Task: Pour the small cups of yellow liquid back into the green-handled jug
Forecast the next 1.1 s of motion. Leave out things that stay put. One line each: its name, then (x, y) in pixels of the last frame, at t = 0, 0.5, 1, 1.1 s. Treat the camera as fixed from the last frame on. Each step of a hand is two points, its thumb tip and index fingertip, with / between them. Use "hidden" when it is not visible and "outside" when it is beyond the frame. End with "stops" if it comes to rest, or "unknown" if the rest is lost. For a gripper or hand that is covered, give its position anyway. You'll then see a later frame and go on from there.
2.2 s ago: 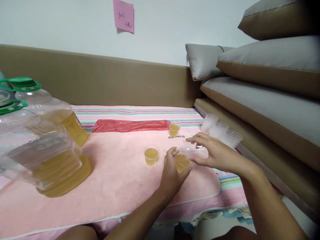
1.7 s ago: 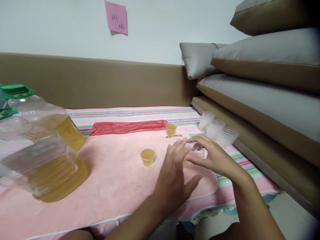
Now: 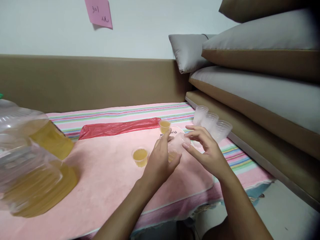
left hand: (177, 153)/(171, 130) (178, 153)/(171, 130) (177, 153)/(179, 131) (177, 152)/(179, 131)

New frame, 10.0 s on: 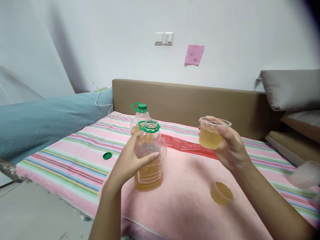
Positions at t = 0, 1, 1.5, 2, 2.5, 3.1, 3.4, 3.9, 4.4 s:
clear plastic cup: (213, 133) (165, 124) (165, 122) (164, 122) (164, 120) (164, 119) (163, 118) (162, 118) (160, 117)
right hand: (214, 124)/(207, 119) (163, 122)/(162, 113) (161, 122)/(161, 111) (160, 123)/(160, 111) (160, 123)/(159, 110) (160, 123)/(158, 109) (160, 123)/(157, 109) (159, 124)/(156, 110) (157, 125)/(153, 110)

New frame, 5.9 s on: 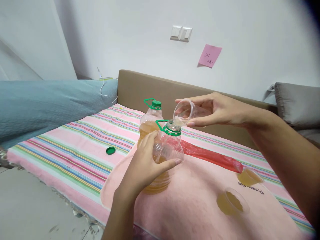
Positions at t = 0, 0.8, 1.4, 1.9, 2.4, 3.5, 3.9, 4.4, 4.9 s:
clear plastic cup: hidden (188, 110) (185, 107) (189, 106) (187, 103) (178, 104) (175, 104) stops
left hand: (178, 157)/(163, 135) (178, 158)/(163, 134) (175, 109)/(162, 96) (185, 106)/(174, 99) (179, 108)/(172, 100) (172, 115)/(165, 105) (172, 118)/(162, 107) (173, 117)/(163, 107) (172, 115)/(163, 106)

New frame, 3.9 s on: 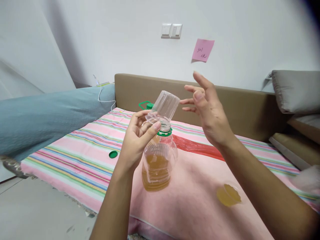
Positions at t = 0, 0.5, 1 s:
right hand: (192, 93)/(180, 87) (191, 91)/(175, 87) (184, 96)/(172, 90)

